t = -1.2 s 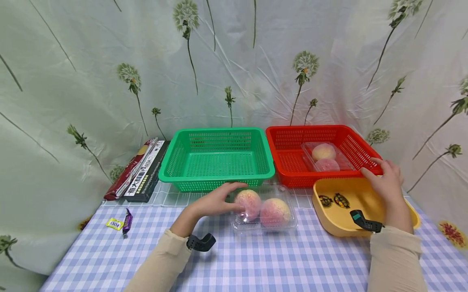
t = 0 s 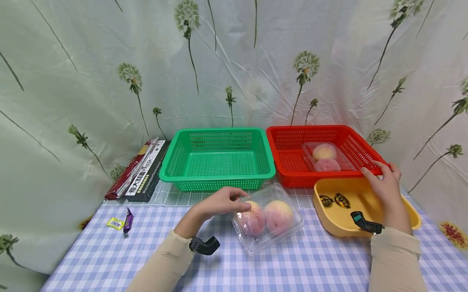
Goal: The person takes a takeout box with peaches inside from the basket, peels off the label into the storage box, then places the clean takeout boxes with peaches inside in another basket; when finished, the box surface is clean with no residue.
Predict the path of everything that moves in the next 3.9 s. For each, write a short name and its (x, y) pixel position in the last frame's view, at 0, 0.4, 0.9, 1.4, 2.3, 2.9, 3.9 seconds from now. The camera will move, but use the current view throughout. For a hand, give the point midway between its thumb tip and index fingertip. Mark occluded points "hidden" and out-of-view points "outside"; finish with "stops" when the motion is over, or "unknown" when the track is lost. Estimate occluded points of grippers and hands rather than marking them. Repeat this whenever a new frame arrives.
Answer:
clear plastic box with two peaches: (267, 218) (267, 219) (267, 219) (276, 207) (287, 150) (300, 147) hidden
left hand: (249, 204) (248, 205) (254, 200) (258, 186) (271, 139) (290, 134) unknown

